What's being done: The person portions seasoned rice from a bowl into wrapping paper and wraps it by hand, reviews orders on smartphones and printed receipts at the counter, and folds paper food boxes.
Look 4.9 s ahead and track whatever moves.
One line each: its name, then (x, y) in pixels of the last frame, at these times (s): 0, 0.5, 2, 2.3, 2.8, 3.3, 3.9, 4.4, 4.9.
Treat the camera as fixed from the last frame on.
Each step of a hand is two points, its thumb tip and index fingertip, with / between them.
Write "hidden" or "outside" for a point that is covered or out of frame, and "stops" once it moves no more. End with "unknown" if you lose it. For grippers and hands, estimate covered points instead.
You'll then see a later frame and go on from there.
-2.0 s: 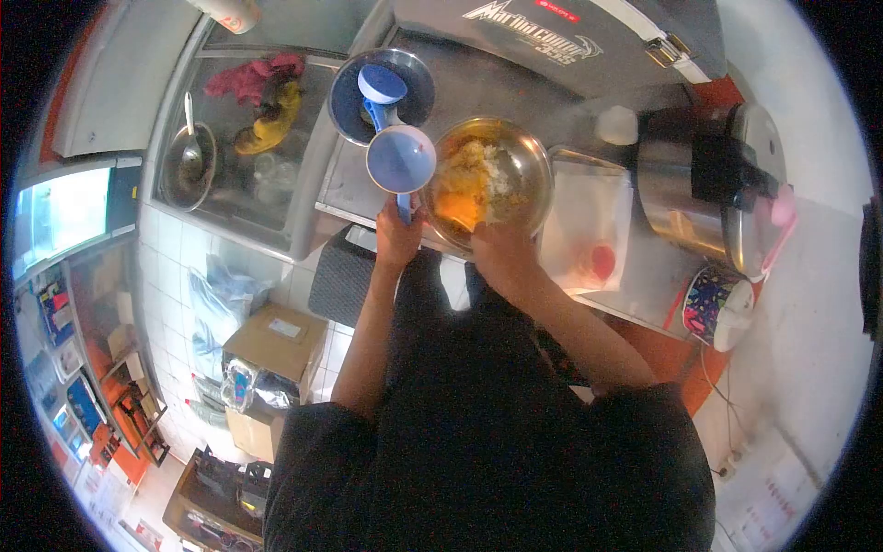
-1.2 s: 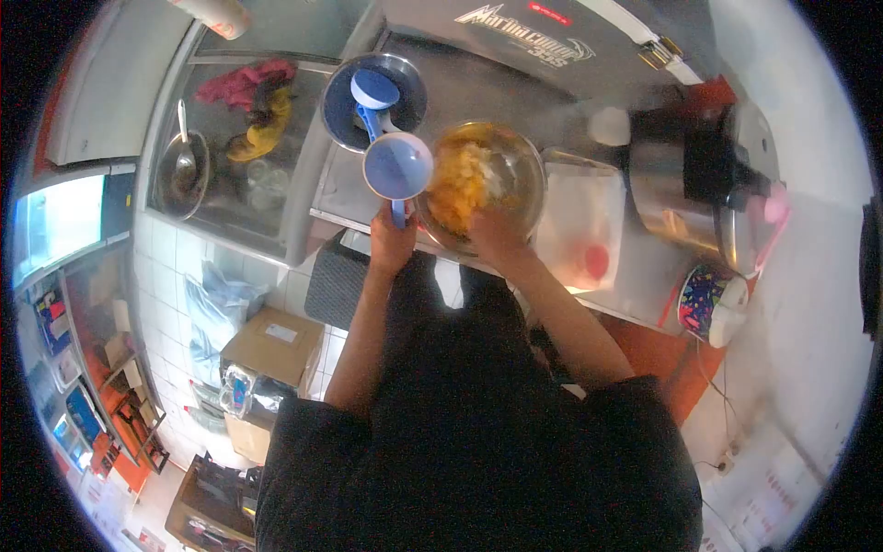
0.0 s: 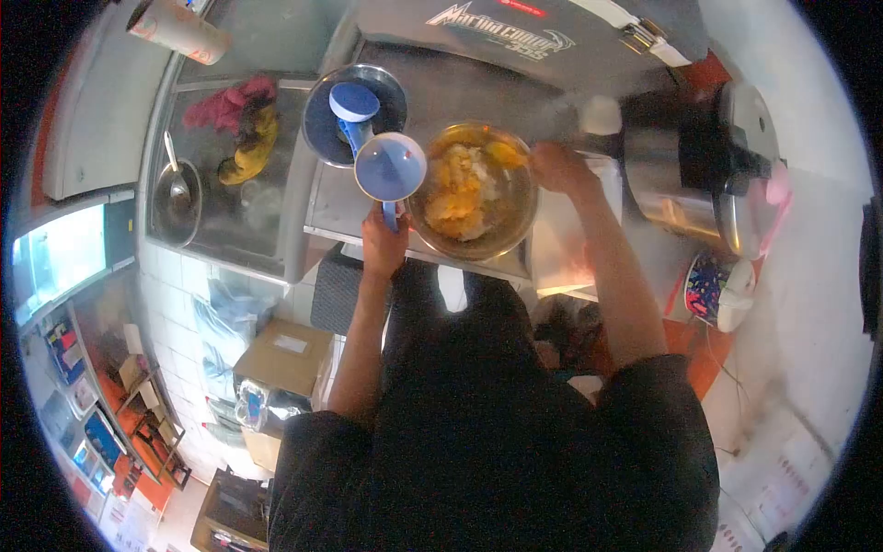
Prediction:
yellow spatula with clear handle: (508, 156) (452, 191) (467, 182) (448, 195) (499, 195) (450, 190) (449, 220) (450, 219) (440, 194)
right hand: (530, 164)/(535, 168) (473, 222)/(478, 217) (465, 229)/(468, 224) (465, 226)/(468, 218) (518, 220)/(523, 217) (473, 222)/(474, 203) (470, 236)/(473, 229) (493, 235)/(497, 232) (463, 223)/(466, 217)

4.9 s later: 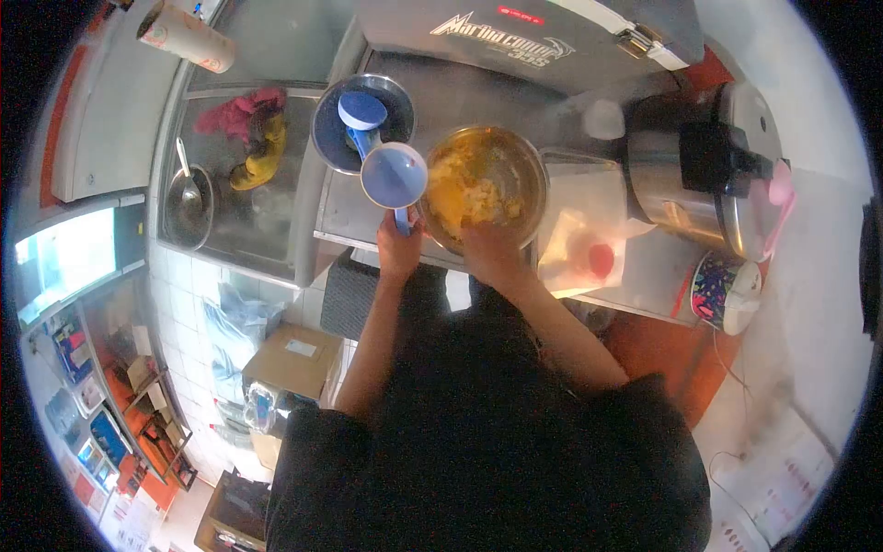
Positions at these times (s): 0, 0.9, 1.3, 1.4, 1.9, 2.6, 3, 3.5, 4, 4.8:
yellow spatula with clear handle: (447, 200) (458, 234) (473, 236) (484, 230) (462, 215) (464, 216) (463, 170) (473, 214) (480, 220) (451, 201)
right hand: (469, 228)/(473, 222) (488, 262)/(490, 261) (497, 256)/(496, 250) (514, 249)/(517, 244) (470, 254)/(468, 234) (482, 246)/(486, 243) (498, 161)/(499, 163) (498, 233)/(500, 229) (511, 240)/(517, 241) (483, 228)/(485, 228)

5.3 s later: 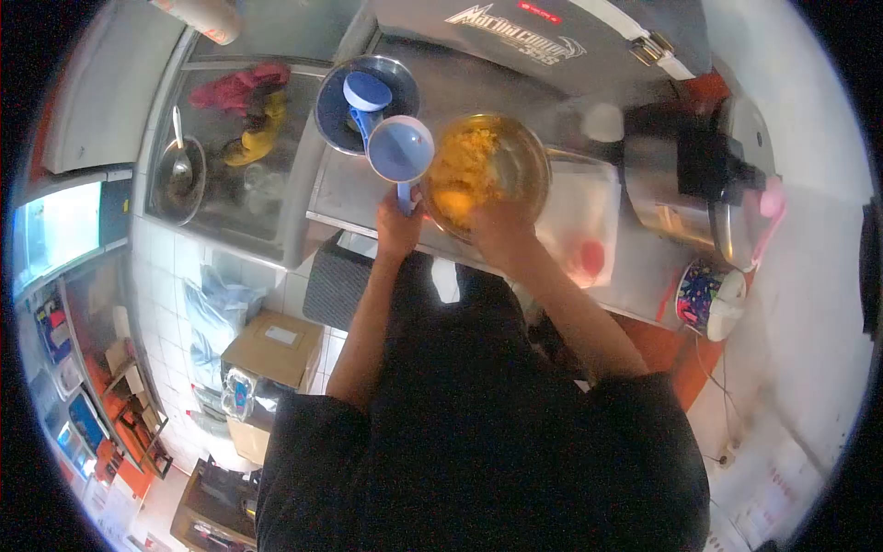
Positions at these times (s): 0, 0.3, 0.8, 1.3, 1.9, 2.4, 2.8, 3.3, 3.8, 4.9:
blue plastic measuring scoop: (400, 152) (400, 152) (396, 154) (394, 152) (402, 148) (404, 151) (409, 156) (409, 153) (419, 147) (445, 151)
yellow spatula with clear handle: (455, 204) (480, 192) (478, 203) (473, 193) (480, 200) (518, 210) (456, 183) (461, 203) (536, 184) (494, 183)
left hand: (420, 201)/(412, 187) (421, 206)/(413, 191) (436, 216)/(420, 198) (420, 203)/(413, 194) (425, 205)/(415, 194) (425, 207)/(419, 197) (426, 210)/(420, 199) (430, 209)/(425, 203) (428, 190)/(423, 189) (429, 194)/(418, 185)
right hand: (477, 225)/(482, 226) (515, 206)/(518, 210) (469, 250)/(472, 238) (484, 221)/(483, 221) (495, 233)/(497, 235) (526, 230)/(532, 220) (455, 220)/(466, 216) (489, 234)/(487, 231) (548, 187)/(551, 190) (529, 203)/(533, 205)

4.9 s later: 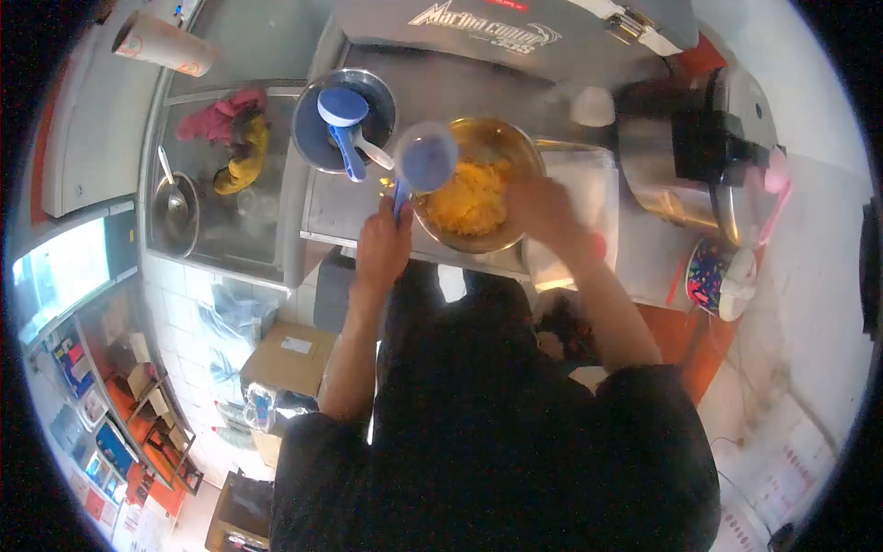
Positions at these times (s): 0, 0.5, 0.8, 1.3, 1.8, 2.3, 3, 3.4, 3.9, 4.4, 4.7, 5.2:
blue plastic measuring scoop: (424, 160) (447, 183) (448, 181) (457, 188) (443, 176) (451, 173) (459, 170) (453, 164) (450, 166) (457, 172) (438, 165) (592, 198)
yellow spatula with clear handle: (479, 186) (466, 212) (469, 190) (468, 186) (530, 200) (470, 172) (473, 172) (467, 165) (465, 167) (469, 174) (486, 181) (480, 202)
portion of yellow seasoned rice: hidden hidden hidden hidden (459, 180) (464, 172) (471, 169) (463, 162) (460, 163) (467, 170) (445, 162) (603, 196)
left hand: (411, 207)/(401, 198) (432, 196)/(429, 182) (450, 203)/(431, 195) (443, 209)/(434, 225) (439, 206)/(424, 198) (441, 204)/(429, 201) (444, 207)/(436, 211) (440, 199)/(433, 199) (431, 201)/(424, 203) (441, 203)/(436, 209) (427, 205)/(425, 198) (575, 256)/(575, 239)
right hand: (516, 204)/(521, 205) (499, 227)/(496, 229) (483, 213)/(482, 211) (489, 234)/(491, 214) (539, 216)/(540, 219) (487, 214)/(490, 207) (507, 217)/(504, 211) (499, 215)/(492, 198) (502, 205)/(492, 179) (495, 219)/(494, 215) (509, 213)/(514, 211) (579, 241)/(562, 231)

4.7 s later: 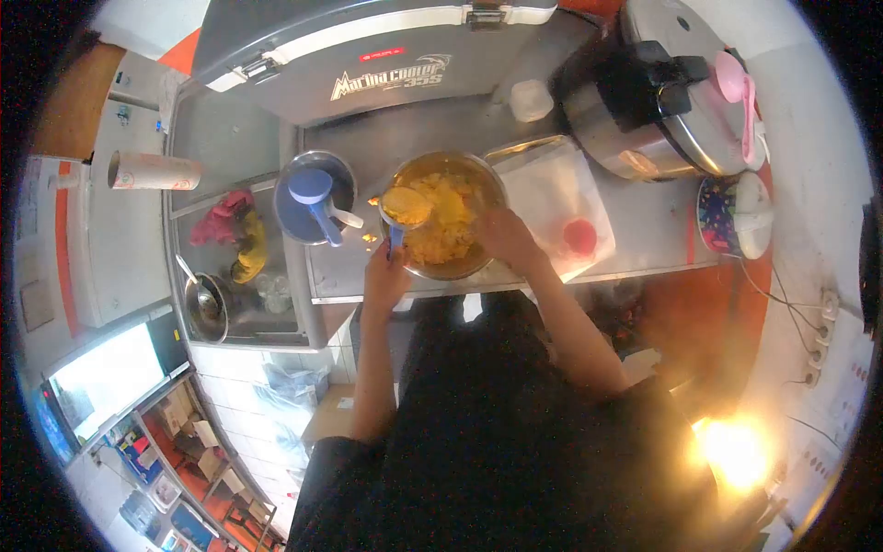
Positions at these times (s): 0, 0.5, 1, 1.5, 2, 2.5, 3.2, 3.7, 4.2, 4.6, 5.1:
blue plastic measuring scoop: (404, 210) (533, 188) (621, 210) (540, 212) (489, 207) (447, 202) stops
yellow spatula with clear handle: (454, 208) (472, 235) stops
small red plastic cup: (578, 236) (578, 236) (583, 240) (489, 341) (470, 362) (599, 261) (672, 206) stops
white wrapping paper sheet: (553, 211) (553, 211) (553, 211) (553, 211) (553, 211) (553, 211) (566, 223) (580, 236) (580, 237) (573, 215) (571, 221)
portion of yellow seasoned rice: (406, 206) (548, 185) (636, 210) (600, 211) (565, 212) (565, 212) (575, 222) (591, 234) (591, 234) (591, 234) hidden
left hand: (398, 248)/(398, 243) (534, 252)/(531, 236) (592, 252)/(582, 211) (511, 335)/(471, 326) (495, 356)/(446, 352) (638, 279)/(621, 234) (525, 274)/(512, 251) (562, 300)/(561, 278) (561, 281)/(557, 275) (555, 223)/(547, 213) (533, 246)/(520, 232)
right hand: (478, 232)/(484, 228) (537, 236)/(521, 232) (648, 243)/(632, 244) (587, 244)/(585, 215) (553, 240)/(544, 211) (633, 260)/(616, 248) (612, 219)/(612, 209) (631, 253)/(636, 236) (616, 271)/(614, 266) (609, 214)/(609, 204) (585, 259)/(579, 229)

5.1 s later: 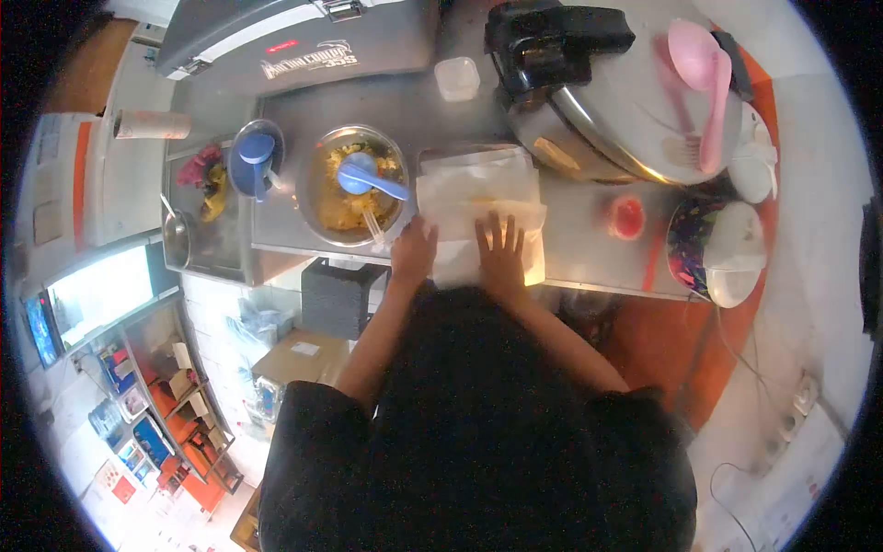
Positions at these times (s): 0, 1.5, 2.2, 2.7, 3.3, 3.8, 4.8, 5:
white wrapping paper sheet: (479, 210) (484, 226) (478, 208) (481, 224) (484, 231) (471, 232) (556, 259) (562, 256)
left hand: (432, 229)/(420, 212) (478, 235)/(482, 227) (455, 217)/(454, 200) (454, 236)/(460, 224) (459, 223)/(462, 215) (438, 222)/(443, 221) (573, 275)/(562, 260) (555, 260)/(549, 229)
right hand: (487, 253)/(481, 220) (487, 253)/(481, 228) (509, 220)/(507, 208) (505, 232)/(505, 226) (506, 229)/(504, 213) (489, 256)/(477, 203) (554, 294)/(570, 262) (565, 267)/(579, 247)

